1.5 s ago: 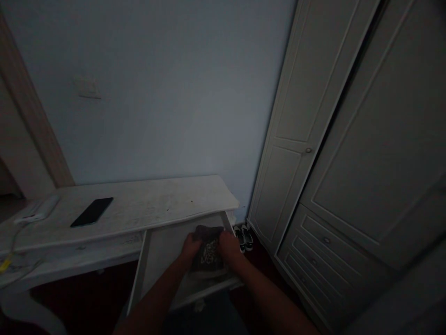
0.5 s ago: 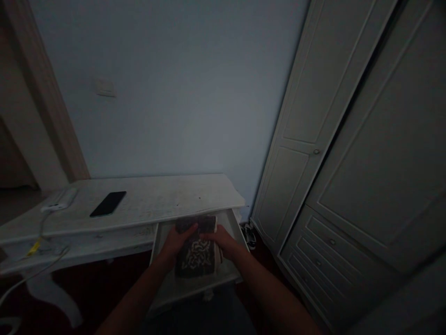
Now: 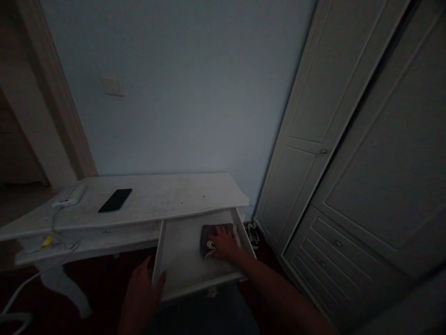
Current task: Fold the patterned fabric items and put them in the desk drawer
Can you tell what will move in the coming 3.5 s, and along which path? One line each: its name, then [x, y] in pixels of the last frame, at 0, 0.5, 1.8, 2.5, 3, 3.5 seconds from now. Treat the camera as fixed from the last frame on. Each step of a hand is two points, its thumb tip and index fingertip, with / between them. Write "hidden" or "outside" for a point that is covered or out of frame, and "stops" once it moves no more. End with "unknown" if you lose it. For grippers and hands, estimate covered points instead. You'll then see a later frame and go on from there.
brown patterned cloth: [216, 241] [192, 229] [219, 254] [195, 230] [177, 273] [221, 256]
left hand: [161, 268]/[153, 257] [159, 279]/[159, 270] [180, 292]/[177, 267] [181, 289]/[177, 256] [180, 286]/[174, 254] [178, 291]/[175, 267]
right hand: [210, 256]/[209, 235] [179, 235]/[180, 224] [222, 267]/[219, 257] [184, 234]/[188, 223] [174, 283]/[180, 278] [230, 265]/[223, 250]

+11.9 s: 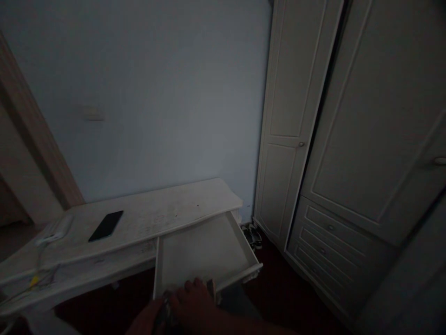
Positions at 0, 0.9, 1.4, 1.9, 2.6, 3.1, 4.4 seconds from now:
brown patterned cloth: [174, 307] [225, 285] [183, 302] [258, 238] [219, 262] [201, 269] [225, 265]
white desk drawer: hidden hidden hidden [201, 261] [201, 246] [204, 244] [200, 245]
right hand: [169, 311]/[172, 297] [234, 295]/[226, 272] [183, 309]/[182, 297] [260, 241]/[257, 227] [224, 266]/[217, 252] [181, 288]/[174, 264] [228, 267]/[218, 249]

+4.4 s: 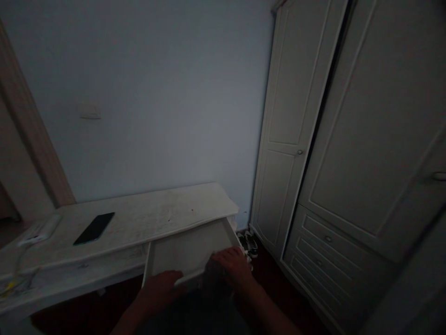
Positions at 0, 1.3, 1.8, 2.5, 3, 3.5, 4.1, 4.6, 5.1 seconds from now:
brown patterned cloth: [217, 274] hidden [218, 267] [188, 282] [187, 273] [185, 295] [184, 295] [202, 281] [196, 285]
left hand: [181, 287]/[183, 277] [190, 287]/[189, 274] [193, 283]/[191, 274] [169, 290]/[175, 283] [165, 290]/[169, 288] [168, 292]/[174, 286] [166, 291]/[172, 286] [163, 295]/[172, 286] [165, 297]/[171, 286]

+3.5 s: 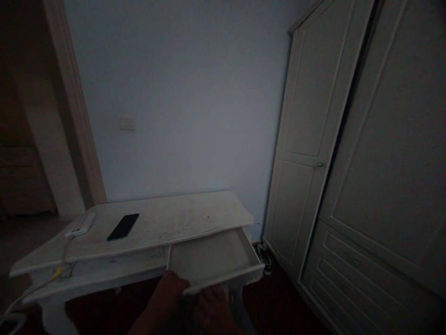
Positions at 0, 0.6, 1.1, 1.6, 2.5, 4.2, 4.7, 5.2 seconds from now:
brown patterned cloth: [199, 305] [199, 305] [216, 292] [212, 296] [201, 306] [198, 286] [205, 296] [233, 272]
left hand: [183, 300]/[188, 294] [180, 298]/[186, 294] [178, 302]/[186, 294] [180, 304]/[186, 294] [198, 290]/[205, 270] unknown
right hand: [192, 309]/[195, 311] [199, 303]/[201, 304] [226, 297]/[222, 288] unknown

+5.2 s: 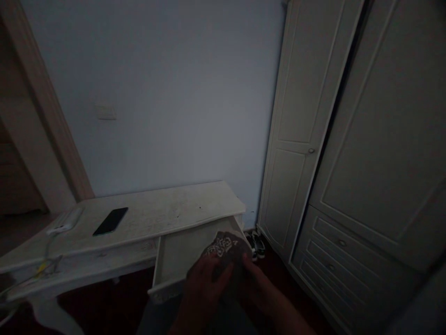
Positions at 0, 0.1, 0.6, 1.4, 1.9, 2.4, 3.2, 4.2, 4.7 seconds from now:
brown patterned cloth: [223, 258] [232, 253] [220, 270] [226, 262] [197, 261] [201, 268] hidden [200, 263] [197, 273]
left hand: [220, 284]/[233, 266] [223, 287]/[240, 274] [173, 268]/[179, 269] [177, 274]/[183, 272] unknown
right hand: [237, 256]/[222, 261] [238, 254]/[232, 249] [229, 301]/[217, 260] [233, 266]/[229, 255] [198, 282]/[203, 266] [192, 282]/[188, 266] unknown

